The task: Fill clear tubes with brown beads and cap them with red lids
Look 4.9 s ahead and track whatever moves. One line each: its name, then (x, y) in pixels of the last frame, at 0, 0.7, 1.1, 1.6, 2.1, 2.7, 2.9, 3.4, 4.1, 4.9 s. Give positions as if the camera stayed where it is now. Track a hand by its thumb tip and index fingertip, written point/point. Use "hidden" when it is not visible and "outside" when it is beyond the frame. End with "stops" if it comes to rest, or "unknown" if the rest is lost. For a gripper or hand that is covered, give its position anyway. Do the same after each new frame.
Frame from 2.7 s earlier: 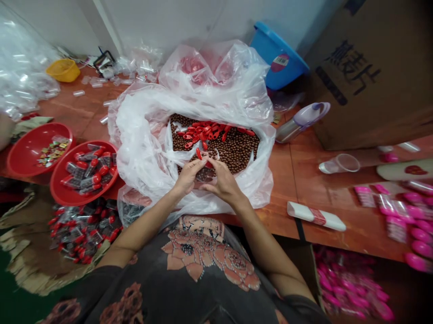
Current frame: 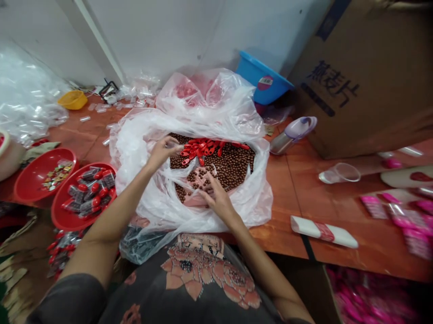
clear plastic tube: (175, 146) (218, 167) (226, 160) (222, 160) (208, 162) (205, 175) (205, 177) (207, 182) (203, 198) (203, 198)
red lid: hidden hidden hidden hidden (224, 148) (211, 167) (209, 171) (212, 179) (203, 189) (204, 190)
left hand: (183, 147)/(180, 145) (225, 166)/(219, 164) (231, 153)/(226, 152) (227, 161)/(225, 155) (210, 167)/(206, 160) (206, 178)/(207, 169) (208, 180)/(208, 170) (208, 185)/(210, 176) (202, 180)/(209, 185) (202, 177)/(212, 184)
right hand: (201, 191)/(205, 171) (242, 174)/(240, 167) (243, 174)/(239, 169) (240, 174)/(236, 169) (227, 152)/(226, 147) (215, 167)/(210, 164) (211, 176)/(206, 169) (212, 186)/(208, 174) (200, 206)/(202, 186) (195, 207)/(200, 181)

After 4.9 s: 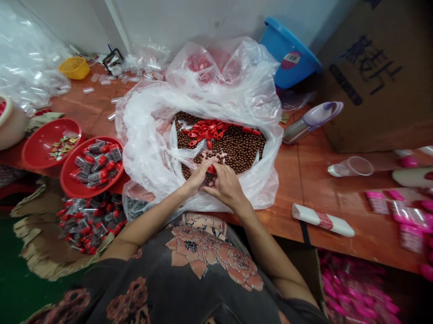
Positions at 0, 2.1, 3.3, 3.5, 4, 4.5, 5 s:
clear plastic tube: hidden (170, 125) (226, 150) (232, 147) (234, 145) (223, 157) (217, 162)
red lid: hidden hidden (249, 164) (244, 164) (250, 161) (242, 149) (231, 153)
left hand: (212, 157)/(219, 165) (172, 137)/(170, 132) (229, 152)/(227, 146) (235, 146)/(232, 142) (237, 148)/(235, 141) (225, 163)/(226, 154) (217, 167)/(221, 157)
right hand: (201, 186)/(208, 161) (220, 173)/(213, 163) (253, 167)/(246, 160) (249, 166)/(244, 160) (251, 164)/(249, 156) (243, 154)/(241, 147) (233, 158)/(230, 149)

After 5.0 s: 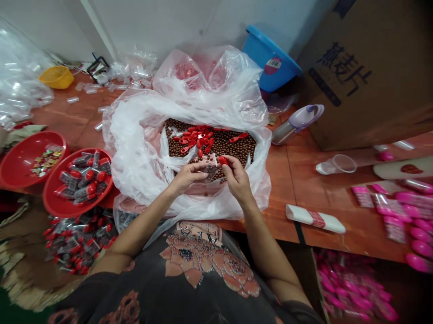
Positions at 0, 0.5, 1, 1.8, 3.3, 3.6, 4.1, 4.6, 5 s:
clear plastic tube: (209, 170) (206, 171) (201, 170) (206, 174) (210, 177) (202, 180) (196, 183) (196, 182) (199, 186)
red lid: (222, 160) (219, 161) (221, 161) (210, 166) (214, 167) (203, 171) (200, 176) (200, 174) (204, 177)
left hand: (209, 175)/(212, 164) (205, 178)/(209, 165) (202, 174)/(204, 163) (208, 183)/(211, 165) (207, 171)/(211, 164) (201, 166)/(208, 165) (194, 168)/(208, 167) stops
right hand: (224, 166)/(221, 156) (221, 167)/(219, 157) (221, 167)/(219, 160) (215, 170)/(208, 161) (205, 185)/(210, 163) (206, 179)/(205, 164) (218, 163)/(218, 164) (205, 182)/(204, 169) (205, 185)/(207, 170)

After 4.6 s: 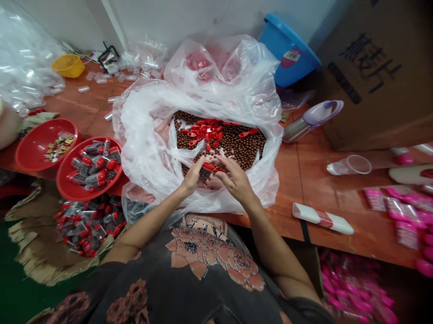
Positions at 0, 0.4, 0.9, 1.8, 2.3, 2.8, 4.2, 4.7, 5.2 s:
red basin for filled tubes: (90, 168) (90, 168) (90, 168) (74, 207) (67, 223) (65, 224) (186, 153) (137, 153) (99, 154)
right hand: (214, 174)/(213, 161) (214, 177)/(216, 163) (201, 187)/(209, 169) (197, 194)/(192, 179) (197, 196)/(192, 182) (197, 194)/(195, 180) (211, 181)/(226, 156) (229, 134)/(221, 127) (244, 109)/(235, 102)

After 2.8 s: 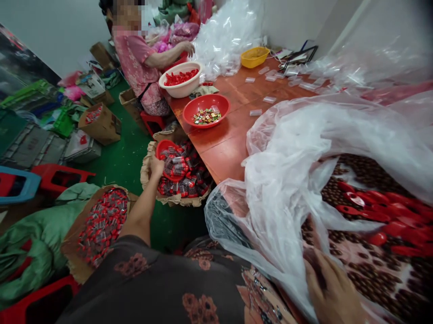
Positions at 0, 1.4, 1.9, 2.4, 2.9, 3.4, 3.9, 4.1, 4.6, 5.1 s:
red basin for filled tubes: (170, 161) (366, 224) (272, 161) (230, 134) stops
white plastic bag of brown beads: (342, 207) (342, 207) (342, 207) (352, 221) (365, 239) (357, 234) (348, 225) (348, 221) (360, 226) outside
left hand: (167, 160)/(160, 153) (320, 194)/(317, 190) unknown
right hand: (305, 266)/(311, 246) outside outside outside (408, 266)/(401, 242) (269, 277)/(297, 250) (349, 316)/(366, 296) outside/(396, 310) outside/(362, 308) unknown

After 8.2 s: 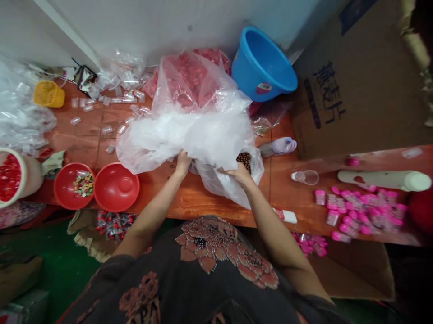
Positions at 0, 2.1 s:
left hand: (196, 152)/(194, 151) (210, 150)/(207, 152)
right hand: (221, 169)/(223, 162) (231, 163)/(231, 154)

